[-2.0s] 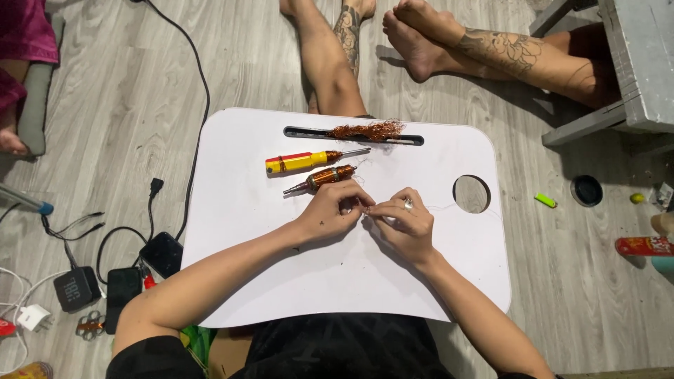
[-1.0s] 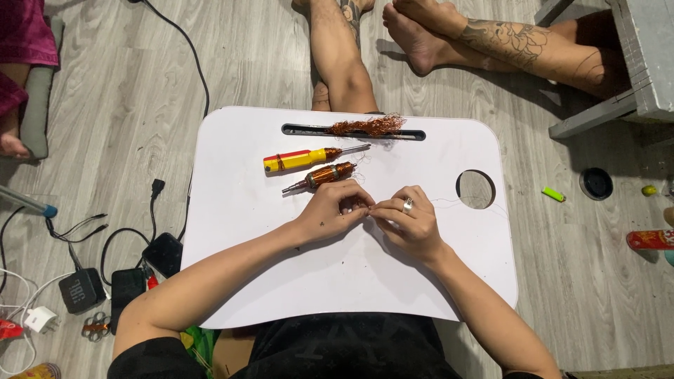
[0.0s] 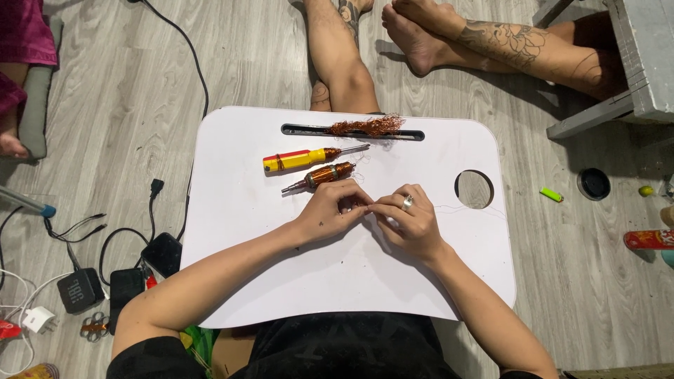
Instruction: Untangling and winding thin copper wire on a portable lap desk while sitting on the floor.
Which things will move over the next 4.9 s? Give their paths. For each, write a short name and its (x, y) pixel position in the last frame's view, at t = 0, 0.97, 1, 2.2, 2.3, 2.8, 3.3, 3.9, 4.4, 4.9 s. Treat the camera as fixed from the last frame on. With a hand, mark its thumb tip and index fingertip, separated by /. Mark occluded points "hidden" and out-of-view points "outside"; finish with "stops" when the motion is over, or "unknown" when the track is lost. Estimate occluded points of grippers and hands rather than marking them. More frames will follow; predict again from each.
right hand: (375, 205)/(368, 208) (379, 206)/(372, 208) (379, 206)/(373, 208) (375, 208)/(369, 210) (373, 209)/(368, 210) (375, 207)/(369, 208) (375, 204)/(368, 205) (374, 205)/(369, 207) (379, 201)/(373, 204) (385, 195)/(383, 197)

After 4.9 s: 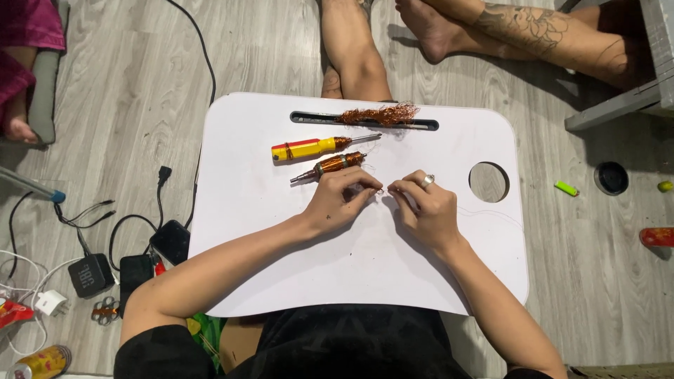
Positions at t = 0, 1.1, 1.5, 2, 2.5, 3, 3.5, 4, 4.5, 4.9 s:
right hand: (395, 186)/(392, 187) (397, 186)/(387, 184) (393, 191)/(389, 176) (391, 190)/(386, 180) (390, 187)/(385, 174) (389, 190)/(386, 175) (381, 197)/(383, 183) (397, 184)/(394, 184) (387, 190)/(384, 192) (391, 188)/(388, 185)

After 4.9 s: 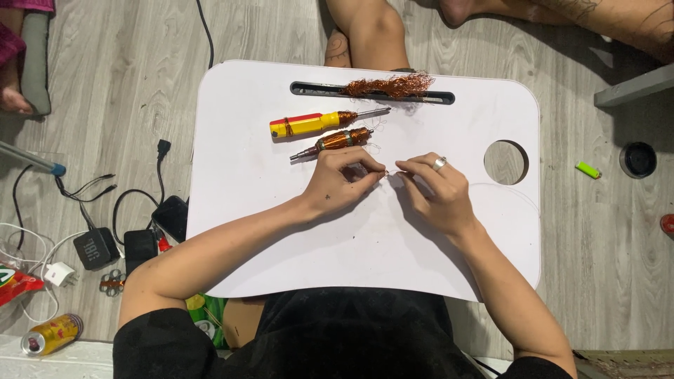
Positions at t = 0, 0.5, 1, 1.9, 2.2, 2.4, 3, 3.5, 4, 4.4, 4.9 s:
left hand: (379, 172)/(385, 170) (380, 174)/(386, 168) (381, 176)/(385, 163) (372, 171)/(375, 167) (371, 176)/(377, 169) (372, 177)/(379, 170) (372, 178)/(377, 173) (370, 176)/(374, 172) (374, 179)/(378, 175) (381, 185)/(384, 173) (377, 179)/(380, 175)
right hand: (402, 171)/(399, 168) (402, 169)/(398, 169) (394, 175)/(389, 175) (380, 171)/(373, 170) (381, 177)/(378, 174) (384, 175)/(385, 171) (385, 186)/(386, 196) (380, 192)/(382, 190) (393, 180)/(388, 174) (398, 175)/(394, 171) (400, 181)/(397, 178)

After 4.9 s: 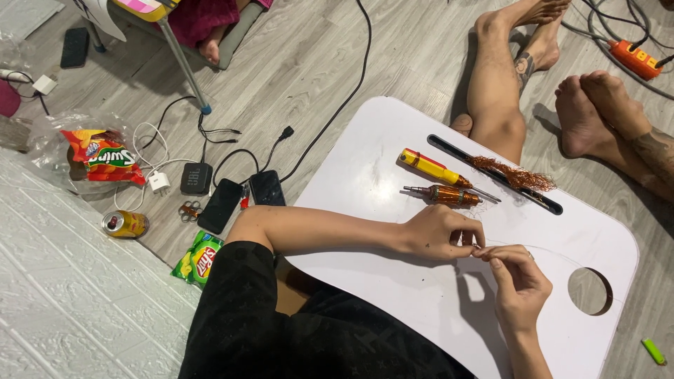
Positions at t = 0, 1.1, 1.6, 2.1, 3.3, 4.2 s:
left hand: (471, 249)/(477, 247) (473, 255)/(476, 252) (483, 257)/(481, 254) (483, 245)/(476, 246) (485, 241)/(483, 242) (489, 244)/(490, 244)
right hand: (491, 262)/(490, 258) (481, 265)/(480, 265) (490, 261)/(487, 261) (486, 262)/(484, 262) (472, 269)/(479, 264) (476, 262)/(473, 262)

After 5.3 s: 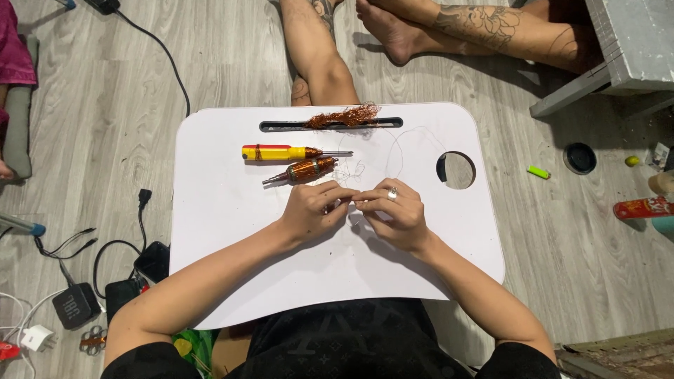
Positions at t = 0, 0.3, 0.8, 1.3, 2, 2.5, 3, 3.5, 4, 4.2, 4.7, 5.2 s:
thin copper wire strand with small coil: (352, 201) (351, 204) (361, 213) (354, 217) (341, 223) stops
left hand: (350, 198)/(357, 196) (351, 199)/(354, 197) (359, 220)/(365, 218) (387, 227)/(414, 223) (363, 75)/(314, 62) (351, 64)/(338, 71) (345, 87)/(343, 85) (350, 83)/(334, 87) (345, 90)/(326, 99) (334, 103)/(319, 120) (337, 93)/(324, 100) (341, 90)/(324, 99)
right hand: (358, 199)/(356, 208) (358, 204)/(355, 214) (444, 114)/(453, 135) (556, 4)/(540, 33) (382, 77)/(370, 62) (361, 82)/(341, 60) (369, 90)/(335, 77) (364, 94)/(339, 94) (364, 93)/(332, 91) (364, 93)/(331, 80) (367, 92)/(337, 92) (366, 92)/(341, 102)

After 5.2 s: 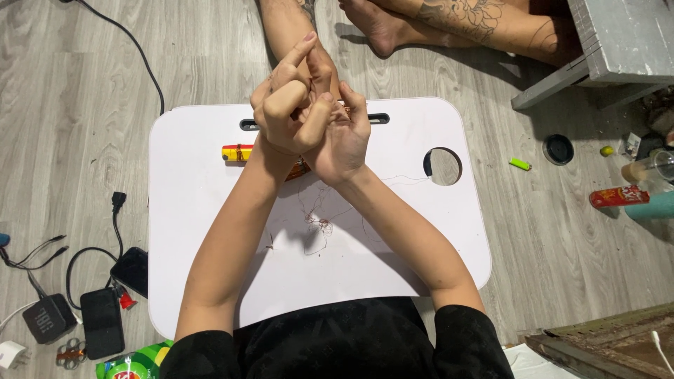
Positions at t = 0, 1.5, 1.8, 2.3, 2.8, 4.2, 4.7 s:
thin copper wire strand with small coil: (322, 223) (358, 213) (346, 207) (347, 204) (343, 196) (339, 195) (337, 198)
left hand: (318, 85)/(299, 95) (347, 221)/(353, 207) (336, 200)/(343, 199) (343, 205)/(348, 205) (335, 197)/(346, 195) (332, 195)/(339, 184) (332, 196)/(337, 190)
right hand: (344, 85)/(318, 97) (378, 210)/(368, 204) (377, 197)/(374, 196) (373, 179)/(368, 175) (353, 192)/(353, 189) (395, 156)/(398, 150) (349, 196)/(343, 188)

